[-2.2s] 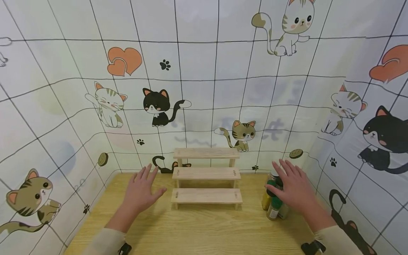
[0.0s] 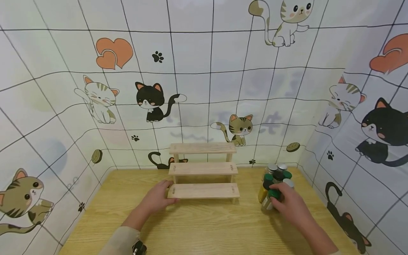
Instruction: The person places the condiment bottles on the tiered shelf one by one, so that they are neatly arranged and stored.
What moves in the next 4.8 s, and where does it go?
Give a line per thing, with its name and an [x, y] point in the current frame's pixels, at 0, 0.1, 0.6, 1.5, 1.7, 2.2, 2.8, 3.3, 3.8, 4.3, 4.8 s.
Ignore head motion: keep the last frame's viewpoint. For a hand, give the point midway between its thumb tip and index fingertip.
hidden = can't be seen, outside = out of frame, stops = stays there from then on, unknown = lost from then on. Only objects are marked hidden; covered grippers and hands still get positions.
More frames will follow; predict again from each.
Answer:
green-capped bottle of brown spice: [270, 201] [269, 198] [260, 190] [239, 168] [231, 160] [219, 148] [198, 138] [186, 138] [181, 140] stops
right hand: [272, 194] [272, 192] [263, 184] [242, 161] [234, 153] [220, 141] [199, 130] [185, 130] [180, 131] [178, 132] [182, 133]

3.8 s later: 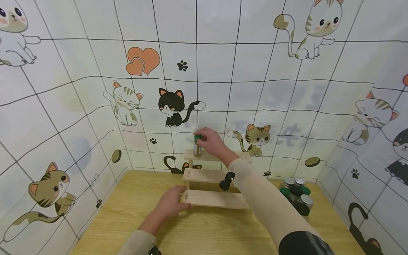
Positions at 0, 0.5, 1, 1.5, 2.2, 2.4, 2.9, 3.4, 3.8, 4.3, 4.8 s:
black-capped jar of grey-green spice: [302, 211] [302, 211] [302, 211] [302, 211] [302, 211] [302, 211] [302, 211] [304, 214] [302, 215] [303, 216] [284, 198]
right hand: [197, 137] [195, 138] [199, 138] [228, 152] [274, 178] [284, 184] [296, 195] [301, 206] [299, 208] [298, 207] [280, 187]

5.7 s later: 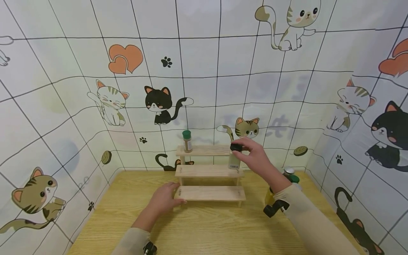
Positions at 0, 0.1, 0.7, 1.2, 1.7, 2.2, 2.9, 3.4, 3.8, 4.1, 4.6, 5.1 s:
black-capped jar of grey-green spice: [235, 157] [231, 153] [217, 142] [212, 142] stops
right hand: [234, 148] [230, 144] [217, 133] [211, 133] [210, 133] [213, 132] [242, 143] [266, 167] [271, 180] [274, 184] [275, 191] [269, 191]

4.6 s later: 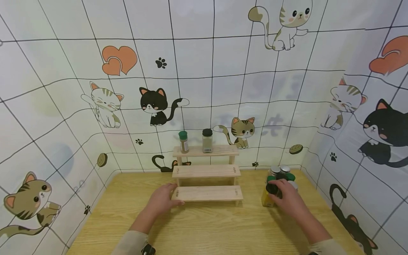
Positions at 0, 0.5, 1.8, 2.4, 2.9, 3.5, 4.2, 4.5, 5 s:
black-capped jar of yellow spice: [268, 196] [263, 199] [230, 142] [227, 141] stops
silver-capped jar of green herbs: [293, 186] [293, 186] [293, 186] [293, 186] [293, 186] [293, 186] [293, 186] [293, 186] [286, 192]
right hand: [271, 189] [266, 190] [232, 134] [229, 133] [233, 131] [252, 150] [283, 167] [289, 174] [291, 185]

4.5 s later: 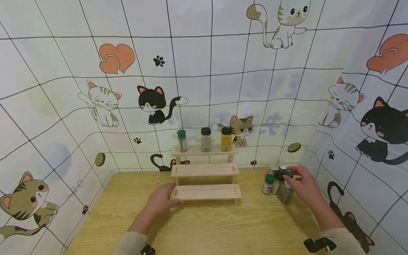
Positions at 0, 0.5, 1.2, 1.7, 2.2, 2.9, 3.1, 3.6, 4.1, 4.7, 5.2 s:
silver-capped jar of green herbs: [286, 193] [286, 191] [278, 192] [262, 180] [235, 164] [208, 155] [203, 154] [190, 158] [182, 161] stops
right hand: [287, 172] [289, 183] [283, 185] [266, 171] [239, 157] [211, 147] [205, 146] [191, 149] [184, 153] [187, 155] [230, 166]

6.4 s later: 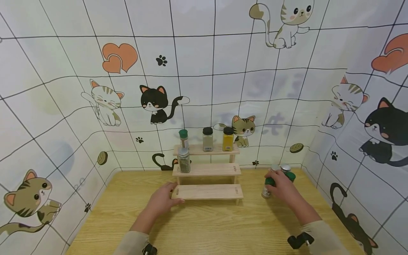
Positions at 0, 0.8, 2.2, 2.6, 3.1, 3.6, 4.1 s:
small green-capped bottle with white label: [268, 187] [254, 174] [208, 161] stops
right hand: [268, 182] [253, 167] [207, 154] [206, 155] [221, 163] [265, 168] [280, 174]

